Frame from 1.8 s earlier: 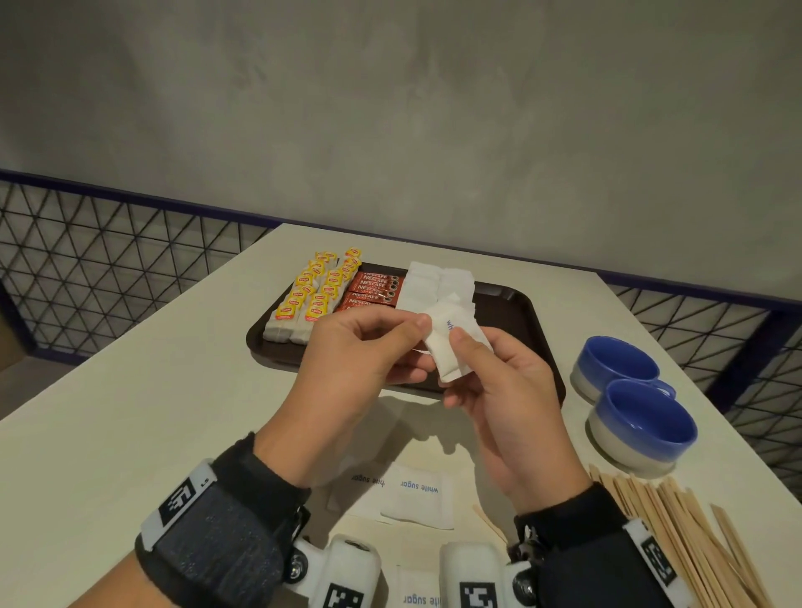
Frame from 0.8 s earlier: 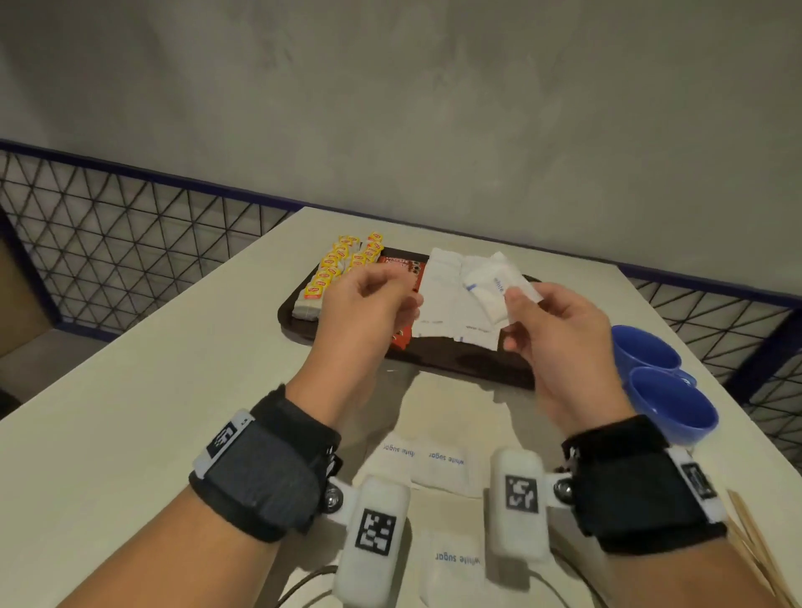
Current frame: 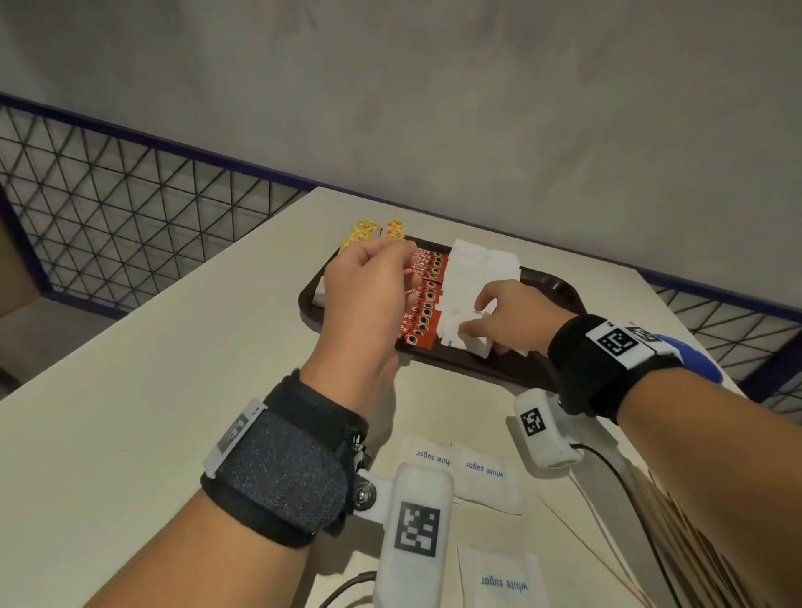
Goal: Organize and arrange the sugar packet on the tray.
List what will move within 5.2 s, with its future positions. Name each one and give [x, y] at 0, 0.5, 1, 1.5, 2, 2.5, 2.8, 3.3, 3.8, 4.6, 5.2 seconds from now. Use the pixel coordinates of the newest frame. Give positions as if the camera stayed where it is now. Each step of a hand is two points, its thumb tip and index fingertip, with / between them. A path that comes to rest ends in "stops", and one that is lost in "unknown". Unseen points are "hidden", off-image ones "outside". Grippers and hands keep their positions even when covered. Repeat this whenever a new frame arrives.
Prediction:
pair of white sugar packets: [466, 471] [466, 471] [452, 472] [427, 448] [490, 354] [559, 311] [547, 336] [524, 308] [533, 311] [536, 315] [524, 348]
left hand: [406, 246]/[413, 246] [407, 246]/[416, 247] [389, 224]/[391, 229] [421, 234]/[427, 238] [440, 247]/[446, 254] [553, 282]/[548, 317] [571, 305]/[550, 343] [533, 310]/[522, 305] [501, 298]/[507, 286] [522, 318]/[515, 287] [443, 237]/[449, 234]
right hand: [462, 324]/[475, 308] [455, 337]/[469, 294] [454, 492]/[461, 437] [437, 486]/[441, 439] [476, 363]/[495, 361] [540, 303]/[556, 326] [512, 344]/[540, 345] [534, 319]/[541, 310] [551, 323]/[548, 306] [553, 315]/[543, 312] [533, 346]/[530, 346]

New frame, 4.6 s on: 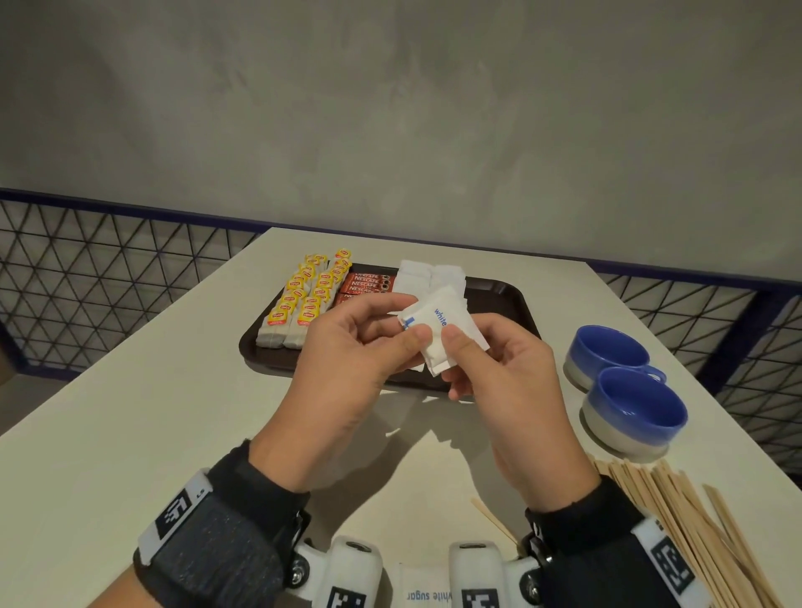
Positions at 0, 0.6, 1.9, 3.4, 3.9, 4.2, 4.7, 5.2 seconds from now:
pair of white sugar packets: [442, 328] [464, 357] [450, 358] [417, 381] hidden hidden hidden hidden
single white sugar packet: [425, 588] [425, 588] [425, 588] [427, 489] [417, 336] [428, 331] [447, 358] [449, 358]
left hand: [424, 334]/[417, 305] [342, 269]/[349, 265] [335, 270]/[343, 274] [340, 282]/[345, 291] [394, 324]/[390, 312] [408, 339]/[403, 315] [359, 305]/[357, 291] [349, 299]/[352, 288]
right hand: [451, 327]/[442, 326] [469, 354]/[468, 355] [443, 365]/[461, 321] [417, 502]/[424, 477] [425, 352]/[403, 327] [423, 337]/[423, 310] [448, 363]/[443, 344] [456, 366]/[450, 339]

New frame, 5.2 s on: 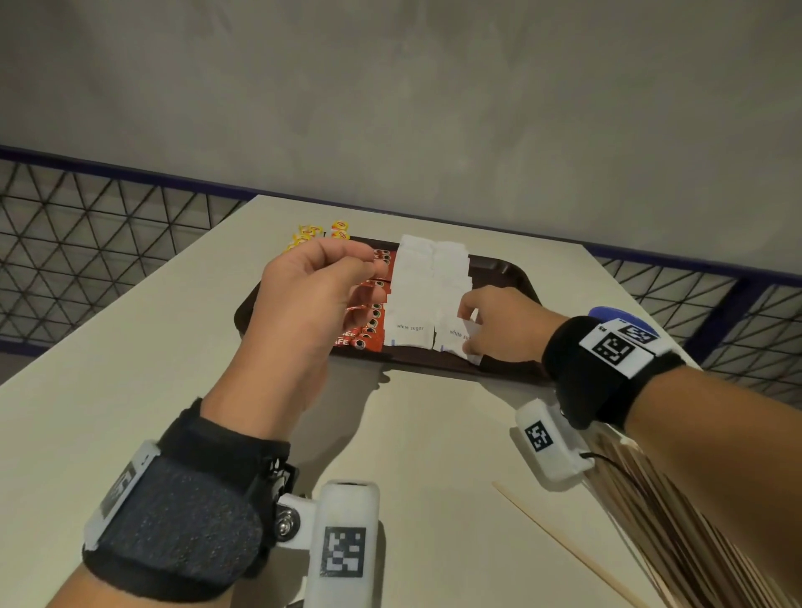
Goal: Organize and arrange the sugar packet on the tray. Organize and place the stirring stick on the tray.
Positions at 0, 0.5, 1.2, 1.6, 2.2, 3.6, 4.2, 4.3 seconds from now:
bundle of wooden stirring sticks: [670, 524] [670, 524] [670, 524] outside outside [630, 520] [647, 558] [679, 594]
left hand: [369, 270]/[374, 257] [373, 273]/[381, 263] [389, 271]/[394, 257] [592, 434]/[559, 400] outside/[582, 528] [635, 548]/[557, 443] [748, 351]/[665, 384] outside/[769, 383]
right hand: [466, 345]/[460, 317] [463, 341]/[453, 342] [492, 347]/[493, 350] outside/[728, 510] outside/[555, 541] [539, 520]/[567, 516] [479, 537]/[505, 540] [485, 556]/[510, 551]

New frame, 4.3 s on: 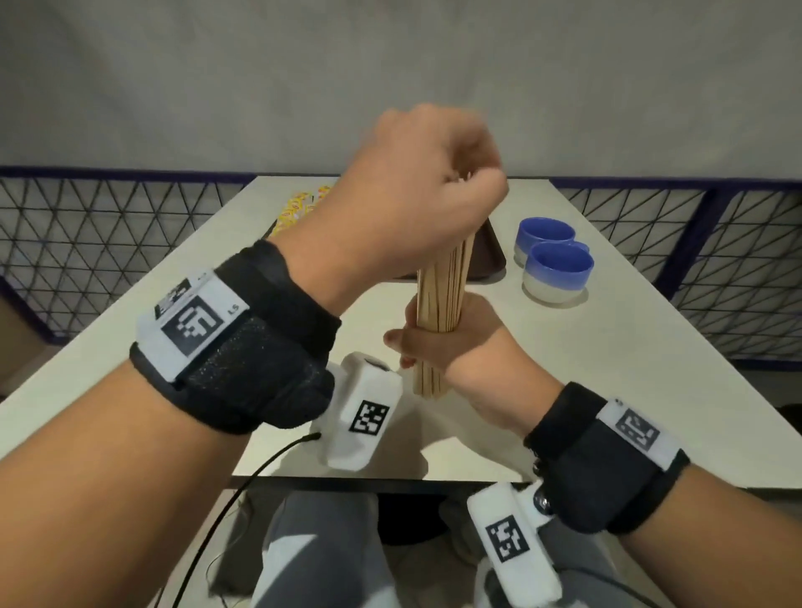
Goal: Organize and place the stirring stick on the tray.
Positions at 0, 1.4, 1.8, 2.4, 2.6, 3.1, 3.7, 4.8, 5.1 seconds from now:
bundle of wooden stirring sticks: [442, 288] [485, 298] [450, 337] [453, 344] [456, 344] [456, 336] [450, 244] [425, 177] [465, 198]
left hand: [487, 173]/[493, 192] [554, 275]/[521, 281] [509, 303]/[480, 317] [509, 307]/[489, 320] [509, 317]/[502, 321] [508, 300]/[501, 313] [513, 154]/[488, 185] [364, 124]/[372, 151] [249, 173]/[257, 179]

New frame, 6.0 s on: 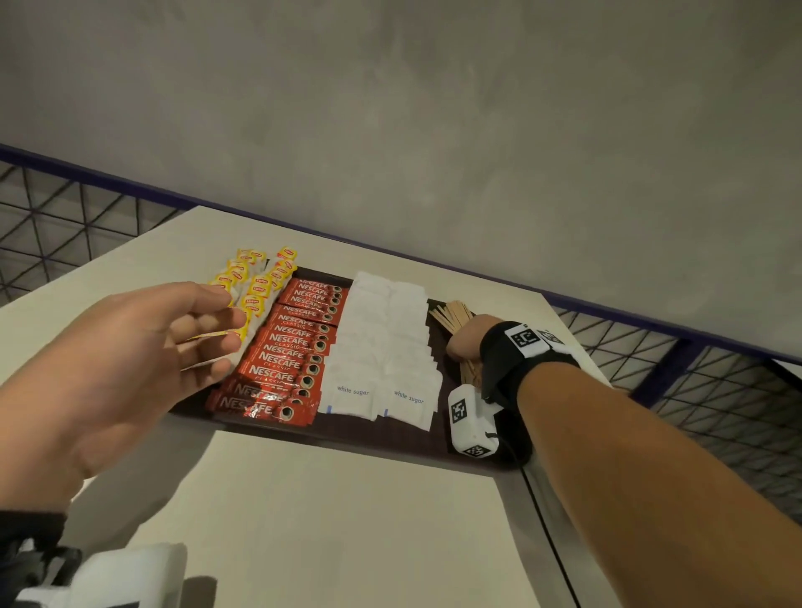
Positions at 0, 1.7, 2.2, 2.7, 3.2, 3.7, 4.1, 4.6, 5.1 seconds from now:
bundle of wooden stirring sticks: [464, 338] [447, 290] stops
dark brown tray: [353, 361] [353, 361] [352, 356] [356, 290] [370, 281] stops
blue and white cup: [638, 486] [638, 486] [638, 486] [638, 486] [638, 486] [638, 486] [638, 486] [637, 484] [558, 383]
blue and white cup: [580, 408] [580, 408] [580, 408] [580, 408] [580, 408] [580, 408] [580, 408] [582, 404] [555, 340]
left hand: [224, 294]/[230, 294] [114, 364]/[101, 385] [109, 379]/[120, 373] [199, 284]/[206, 280] [234, 283]/[239, 279] [237, 244]/[231, 223] [549, 395]/[553, 378] [631, 515]/[624, 529] [532, 391]/[549, 403]
right hand: [454, 354]/[466, 348] [495, 364]/[502, 360] [497, 414]/[499, 412] [465, 335]/[475, 328] [469, 328]/[477, 324] [493, 309]/[487, 302] [692, 441]/[648, 404] [624, 433]/[604, 433] [587, 366]/[566, 368]

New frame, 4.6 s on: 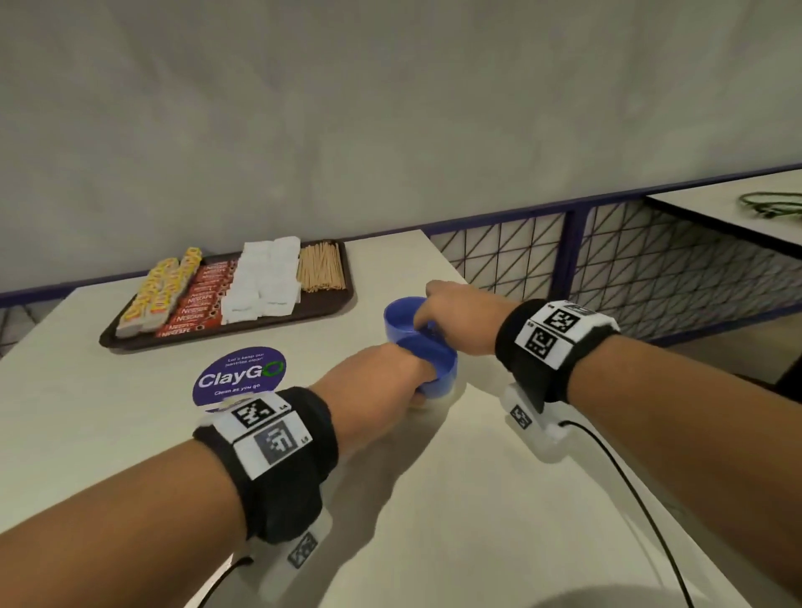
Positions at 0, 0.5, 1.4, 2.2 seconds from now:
blue and white cup: [430, 366] [393, 311] [377, 257] [368, 252]
blue and white cup: [409, 320] [392, 275] [361, 242] [361, 236]
left hand: [424, 390]/[413, 403] [374, 326]/[378, 331] [385, 291]/[385, 273] [383, 298]/[378, 271]
right hand: [435, 330]/[426, 336] [414, 287]/[405, 294] [377, 243]/[367, 244] [396, 235]/[376, 236]

